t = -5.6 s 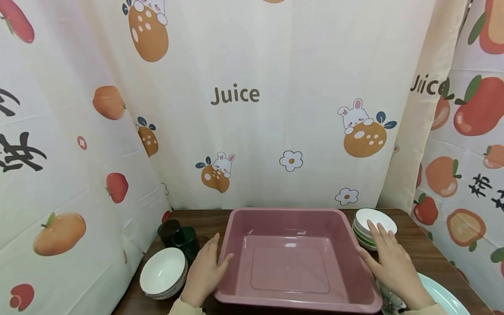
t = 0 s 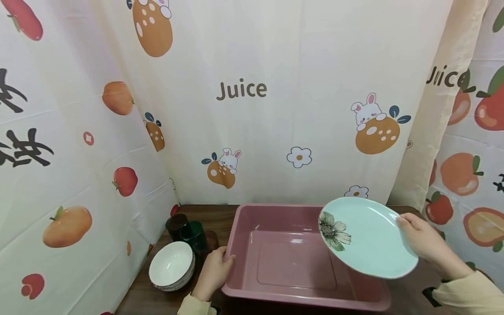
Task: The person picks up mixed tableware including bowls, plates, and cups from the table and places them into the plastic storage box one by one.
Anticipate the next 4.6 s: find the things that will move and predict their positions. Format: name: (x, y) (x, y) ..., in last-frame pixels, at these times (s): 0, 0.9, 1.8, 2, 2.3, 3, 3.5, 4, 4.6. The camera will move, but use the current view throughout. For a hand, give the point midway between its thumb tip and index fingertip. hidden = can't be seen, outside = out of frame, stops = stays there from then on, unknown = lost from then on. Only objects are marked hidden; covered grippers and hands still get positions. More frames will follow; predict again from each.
light blue plate with flower print: (368, 237) (313, 230) (297, 235) (296, 236) (296, 236) (296, 236) (293, 240) (293, 243) (283, 243)
left hand: (232, 255) (232, 256) (226, 243) (227, 228) (243, 214) (266, 223) (262, 224) (261, 227) (254, 223)
right hand: (401, 220) (343, 216) (328, 223) (327, 223) (327, 223) (326, 224) (322, 226) (323, 230) (363, 235)

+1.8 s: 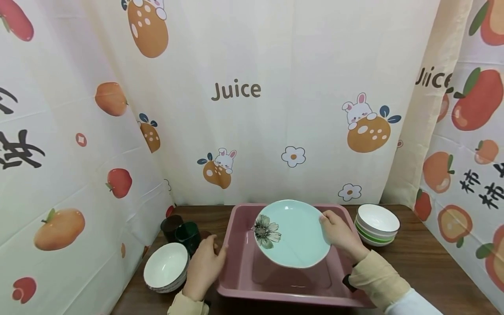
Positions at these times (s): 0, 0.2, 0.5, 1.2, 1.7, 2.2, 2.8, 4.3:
light blue plate with flower print: (292, 234) (292, 234) (291, 234) (291, 235) (289, 238) (289, 242) (279, 242) (269, 254)
left hand: (222, 243) (224, 228) (239, 214) (262, 222) (257, 224) (257, 226) (250, 222) (253, 226)
right hand: (322, 221) (321, 221) (321, 221) (321, 222) (317, 224) (317, 228) (356, 232) (359, 251)

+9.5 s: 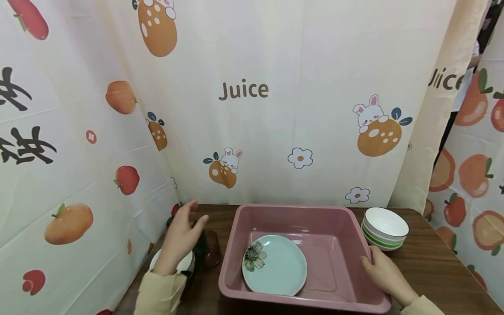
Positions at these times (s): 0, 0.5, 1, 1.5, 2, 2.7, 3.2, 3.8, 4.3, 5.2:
white bowl with dark rim: (184, 262) (184, 262) (171, 264) (172, 263) (172, 262) (167, 249) (179, 239) (206, 227) (224, 226) (254, 234)
left hand: (200, 209) (145, 251) (150, 268) (149, 269) (147, 268) (141, 255) (154, 244) (181, 228) (202, 226) (234, 232)
right hand: (367, 256) (367, 256) (366, 256) (366, 256) (366, 256) (366, 255) (366, 255) (371, 242) (358, 224) (291, 218)

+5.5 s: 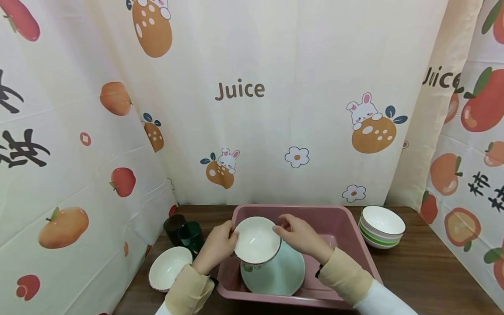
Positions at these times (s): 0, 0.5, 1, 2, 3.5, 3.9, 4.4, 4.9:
white bowl with dark rim: (257, 241) (260, 244) (261, 241) (265, 240) (266, 255) stops
left hand: (238, 236) (242, 239) (244, 235) (224, 249) (230, 258) stops
right hand: (276, 225) (274, 235) (276, 230) (281, 232) (283, 251) (283, 251) (282, 239) (304, 215)

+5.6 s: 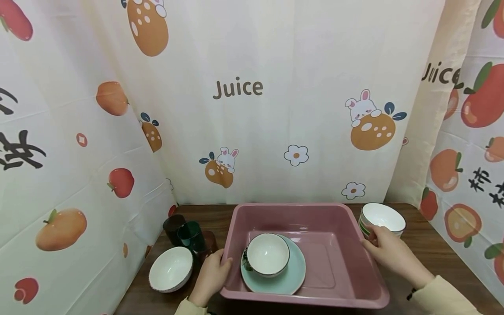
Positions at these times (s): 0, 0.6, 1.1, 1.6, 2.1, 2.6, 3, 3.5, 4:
left hand: (230, 258) (230, 258) (230, 258) (203, 251) (151, 256) (145, 272) (150, 281) (149, 283) (141, 277)
right hand: (364, 238) (363, 251) stops

